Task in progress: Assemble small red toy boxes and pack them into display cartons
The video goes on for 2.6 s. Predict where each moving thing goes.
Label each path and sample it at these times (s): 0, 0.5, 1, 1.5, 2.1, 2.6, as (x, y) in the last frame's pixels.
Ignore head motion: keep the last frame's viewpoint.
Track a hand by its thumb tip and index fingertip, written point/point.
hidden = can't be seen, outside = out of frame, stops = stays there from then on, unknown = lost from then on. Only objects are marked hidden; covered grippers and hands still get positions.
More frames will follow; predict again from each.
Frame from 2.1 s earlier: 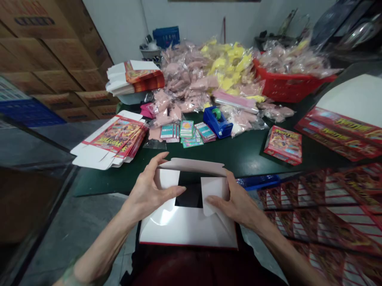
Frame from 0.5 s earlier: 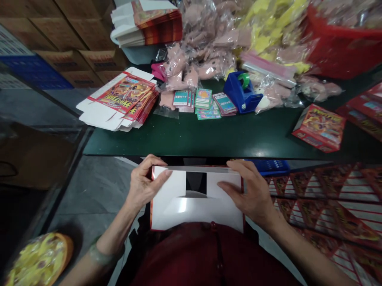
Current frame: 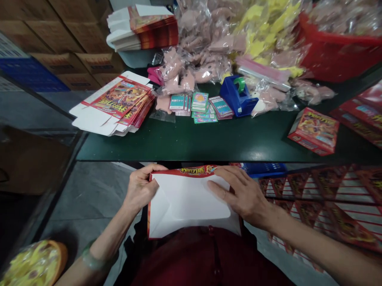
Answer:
red and white display carton: (194, 200) (191, 197) (189, 198) (190, 197) (192, 207) (188, 110)
left hand: (164, 177)/(166, 172) (167, 175)/(169, 172) (155, 177)/(168, 170) (169, 175)/(169, 168) (169, 195)/(171, 182) (131, 161)/(145, 122)
right hand: (225, 187)/(212, 185) (220, 166)/(196, 166) (222, 201)/(193, 181) (199, 178)/(200, 166) (220, 213)/(198, 192) (250, 144)/(225, 124)

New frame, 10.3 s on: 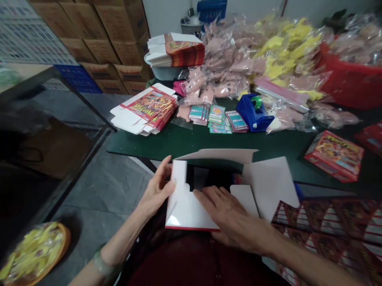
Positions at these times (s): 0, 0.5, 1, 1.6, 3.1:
red and white display carton: (212, 195) (213, 202) (212, 206) (208, 206) (212, 203)
left hand: (175, 182)/(169, 160) (189, 180)/(181, 165) (188, 184)/(182, 170) (184, 183)/(169, 154) (199, 174)/(195, 174)
right hand: (216, 225)/(195, 195) (212, 225)/(189, 201) (304, 208)/(348, 177) (238, 195)/(243, 178) (224, 190)/(226, 170)

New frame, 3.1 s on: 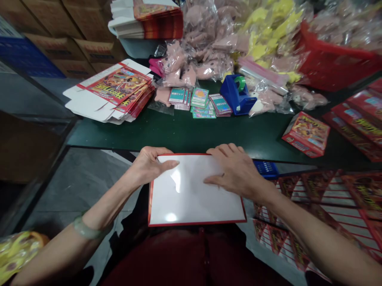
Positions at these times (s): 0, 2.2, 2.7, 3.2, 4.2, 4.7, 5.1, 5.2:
red and white display carton: (196, 191) hidden hidden hidden outside stops
red and white display carton: hidden hidden outside outside (225, 0) (278, 195) (213, 141) (203, 144)

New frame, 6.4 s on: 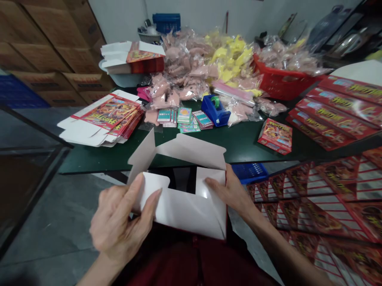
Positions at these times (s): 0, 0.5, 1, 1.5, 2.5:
red and white display carton: (182, 191) (172, 203) (177, 201) (174, 204) (173, 202)
left hand: (153, 192)/(143, 174) (143, 187)/(118, 162) (151, 187)/(158, 172) (155, 191)/(136, 164) (148, 173)/(158, 173)
right hand: (209, 179)/(215, 164) (201, 189)/(207, 176) (200, 186)/(208, 173) (209, 184)/(205, 177) (193, 180)/(189, 175)

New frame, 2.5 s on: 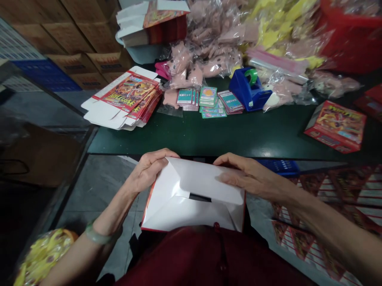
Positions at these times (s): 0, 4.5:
left hand: (167, 162)/(177, 161) outside

